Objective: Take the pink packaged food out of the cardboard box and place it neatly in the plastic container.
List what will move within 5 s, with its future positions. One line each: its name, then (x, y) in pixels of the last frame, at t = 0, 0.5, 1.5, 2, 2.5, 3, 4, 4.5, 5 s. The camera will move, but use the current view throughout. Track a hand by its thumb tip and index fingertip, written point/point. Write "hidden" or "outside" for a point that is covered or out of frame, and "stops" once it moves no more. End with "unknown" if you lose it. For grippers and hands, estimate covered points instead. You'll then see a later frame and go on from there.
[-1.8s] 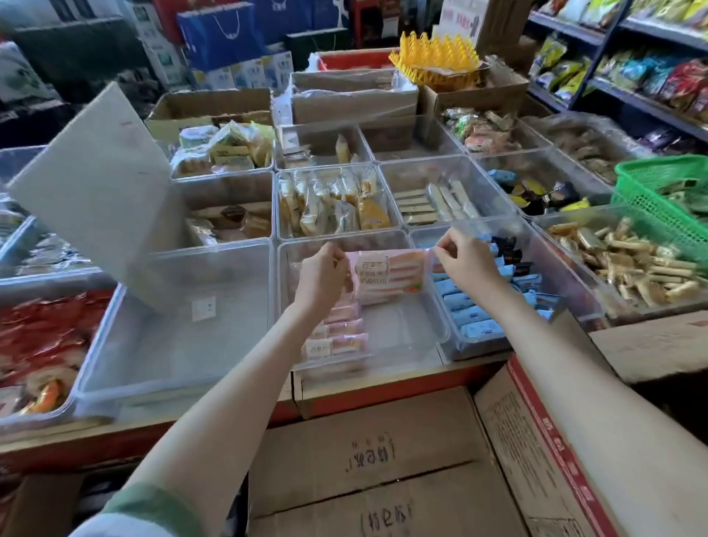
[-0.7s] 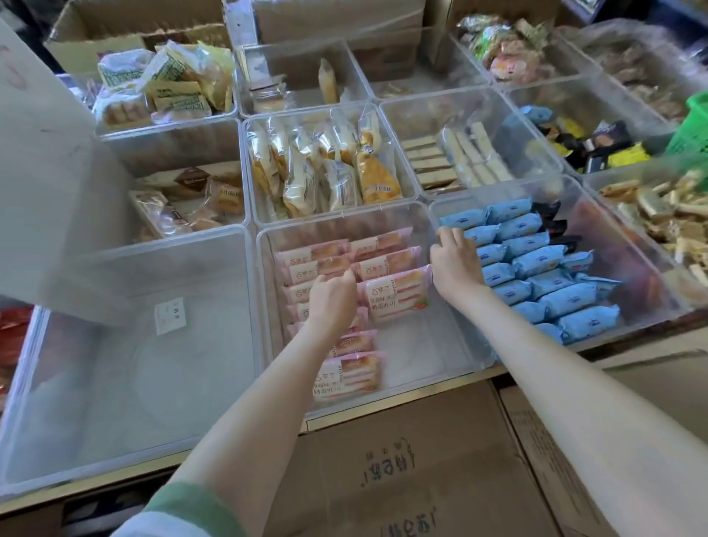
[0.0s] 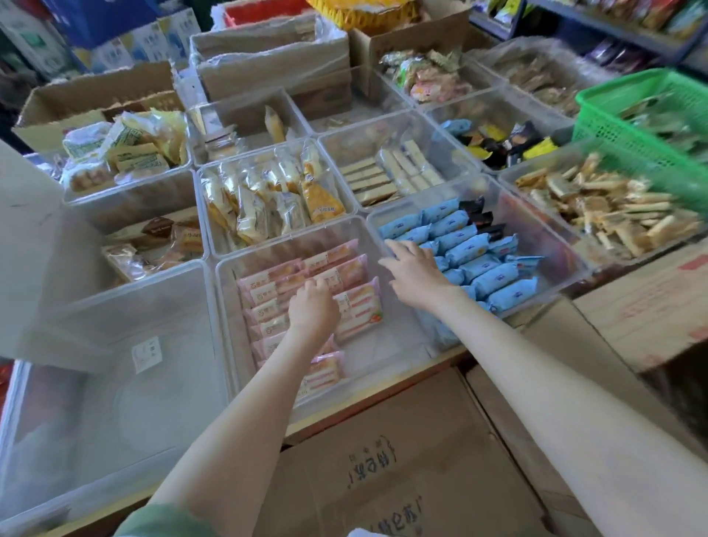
pink strawberry toast packet: hidden hidden (558, 386) (516, 380) (636, 357) outside (383, 294) (363, 309) (359, 324)
left hand: (324, 299)/(322, 285) (592, 280)/(574, 265) (652, 414)/(623, 396) (567, 412)/(541, 408) (642, 406)/(619, 401) outside (321, 280)/(325, 302) (325, 316)/(329, 319) (321, 319)/(321, 316)
right hand: (392, 273)/(379, 256) (611, 274)/(591, 260) outside/(698, 387) (554, 351)/(550, 372) (700, 357)/outside outside (432, 266)/(454, 266) (398, 279)/(399, 277) (389, 289)/(377, 282)

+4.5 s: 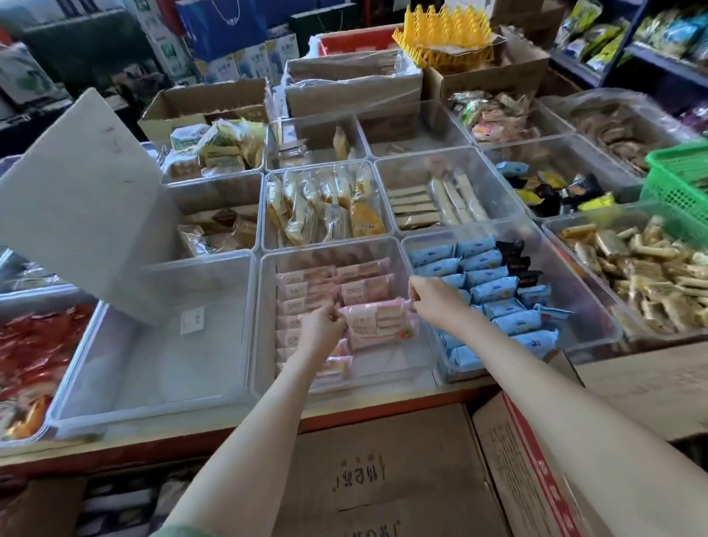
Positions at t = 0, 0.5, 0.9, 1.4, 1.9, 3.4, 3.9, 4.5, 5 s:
pink strawberry toast packet: (377, 322) (373, 334) (371, 321) (371, 333) stops
pink strawberry toast packet: hidden hidden hidden hidden hidden (704, 472) outside outside outside
left hand: (340, 320)/(343, 324) (339, 323)/(340, 320) (330, 334)/(336, 321) (334, 312)/(334, 305) (447, 325)/(438, 297) (650, 475)/(635, 444) (692, 503)/(672, 449) outside (629, 497)/(640, 470)
right hand: (413, 301)/(414, 299) (406, 310)/(397, 301) (411, 301)/(397, 292) (406, 309)/(395, 295) (465, 309)/(469, 291) (697, 449)/(677, 414) outside/(704, 459) outside outside

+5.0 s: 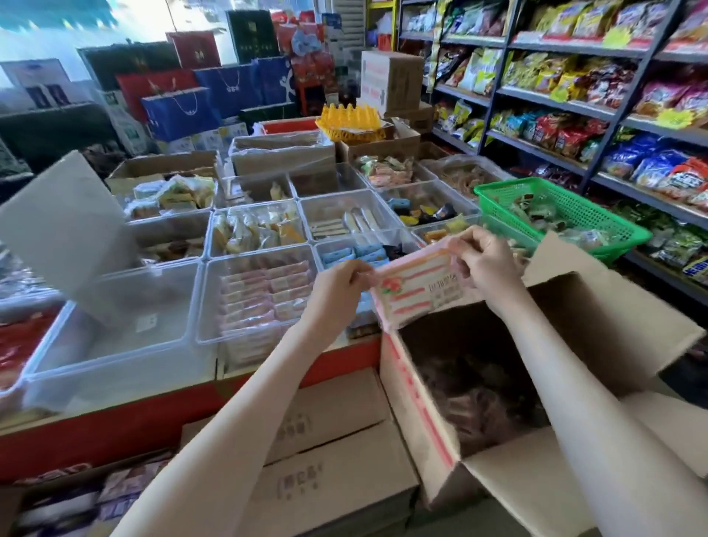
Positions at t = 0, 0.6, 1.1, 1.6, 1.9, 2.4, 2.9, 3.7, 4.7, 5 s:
pink strawberry toast packet: (420, 286) (291, 277) (257, 254) (291, 278) (293, 282) (288, 303) (293, 315) stops
pink strawberry toast packet: hidden hidden hidden hidden hidden hidden hidden hidden (479, 401) (465, 403)
left hand: (360, 278)/(370, 273) (287, 257)/(280, 248) (220, 248)/(222, 253) (265, 285)/(262, 278) (272, 292)/(266, 289) (264, 306)/(264, 296) (263, 316)/(267, 307) (347, 265)/(343, 247) (469, 385)/(473, 380) (444, 395)/(451, 384)
right hand: (451, 238)/(450, 251) (276, 253)/(279, 254) (293, 262)/(284, 268) (317, 261)/(319, 264) (314, 260)/(314, 263) (309, 281)/(309, 284) (316, 297)/(312, 293) (363, 258)/(361, 243) (514, 395)/(510, 389) (485, 439)/(480, 435)

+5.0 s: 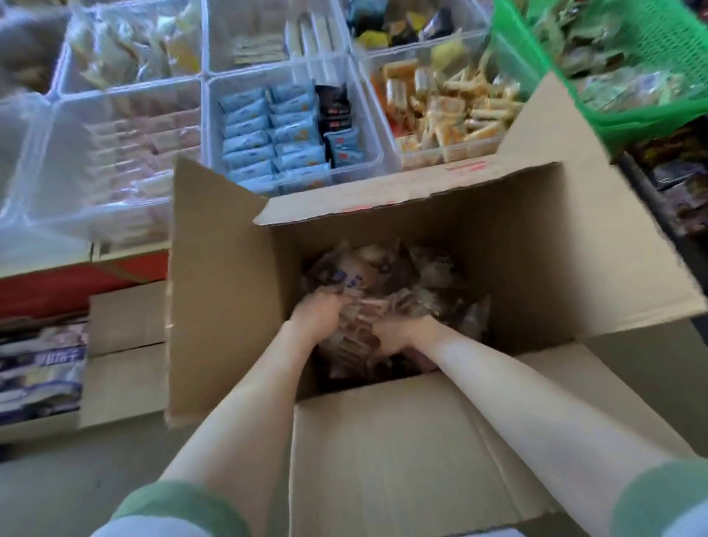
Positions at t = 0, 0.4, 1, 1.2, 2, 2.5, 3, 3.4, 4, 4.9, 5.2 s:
pink strawberry toast packet: (363, 318) (368, 321) (326, 258) (132, 260) (34, 142) (146, 172) (160, 164) (159, 168) (179, 193) (174, 198) (167, 200)
left hand: (337, 309)/(355, 293) (341, 304)/(350, 290) (205, 208)/(229, 231) outside/(23, 245) outside (85, 166)/(97, 182) (98, 154)/(111, 170) (100, 155)/(107, 168) (127, 174)/(127, 180) (117, 196)/(131, 178) (106, 169)/(115, 150)
right hand: (369, 362)/(371, 352) (385, 312)/(380, 319) (385, 173)/(399, 199) (181, 175)/(171, 199) (77, 86)/(80, 101) (176, 147)/(185, 160) (177, 117)/(174, 129) (167, 116)/(168, 126) (193, 152)/(198, 155) (181, 154)/(184, 144) (150, 114)/(154, 107)

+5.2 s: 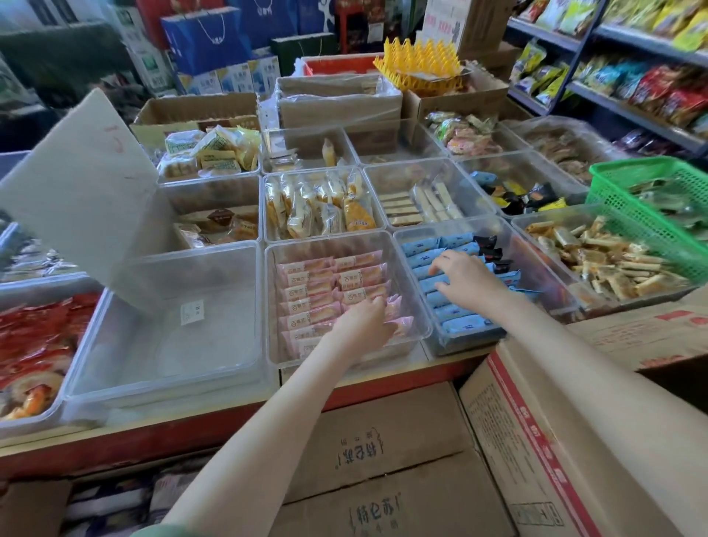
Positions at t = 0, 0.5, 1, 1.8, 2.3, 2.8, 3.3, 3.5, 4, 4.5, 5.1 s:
pink strawberry toast packet: hidden (552, 466) (552, 466) (563, 471) (698, 423) outside (413, 336) (384, 303) (389, 320) (384, 332) (393, 336)
left hand: (393, 320)/(383, 300) outside/(705, 316) (679, 443)/(648, 417) (565, 454)/(563, 426) (668, 415)/(654, 400) (695, 467)/outside (351, 337)/(360, 346) (331, 303)/(335, 310) (346, 318)/(349, 324) (341, 327)/(339, 336) (379, 306)/(377, 282)
right hand: (437, 275)/(429, 268) (701, 343)/(678, 324) outside/(701, 424) (606, 463)/(581, 459) outside outside (484, 292)/(476, 300) (436, 274)/(436, 283) (431, 292)/(431, 299) (420, 302)/(417, 306) (424, 293)/(419, 285)

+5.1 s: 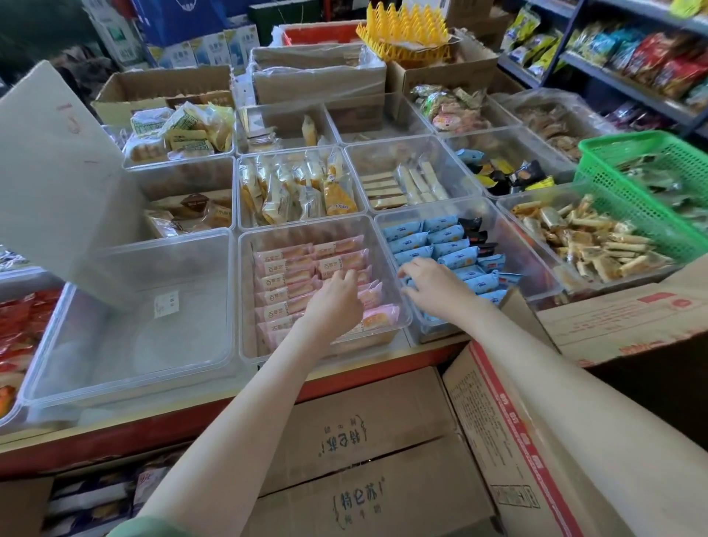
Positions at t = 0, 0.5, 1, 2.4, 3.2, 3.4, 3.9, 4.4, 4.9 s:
pink strawberry toast packet: (552, 447) (552, 447) (552, 447) (552, 447) (567, 441) (599, 419) outside (443, 303) (286, 253)
large open cardboard box with red stripe: (608, 415) (608, 415) (621, 417) (622, 415) (658, 417) stops
left hand: (355, 296)/(353, 270) (651, 311)/(633, 281) (647, 384)/(624, 340) (569, 387)/(549, 337) (549, 419)/(543, 390) (579, 397)/(571, 373) (706, 328)/outside (365, 285)/(375, 287) (231, 235)/(242, 246)
right hand: (403, 282)/(398, 272) (665, 303)/(645, 291) outside/(700, 355) (600, 352)/(584, 314) (592, 421)/(598, 431) (642, 390)/(657, 404) outside (508, 241)/(507, 255) (325, 243)/(325, 243)

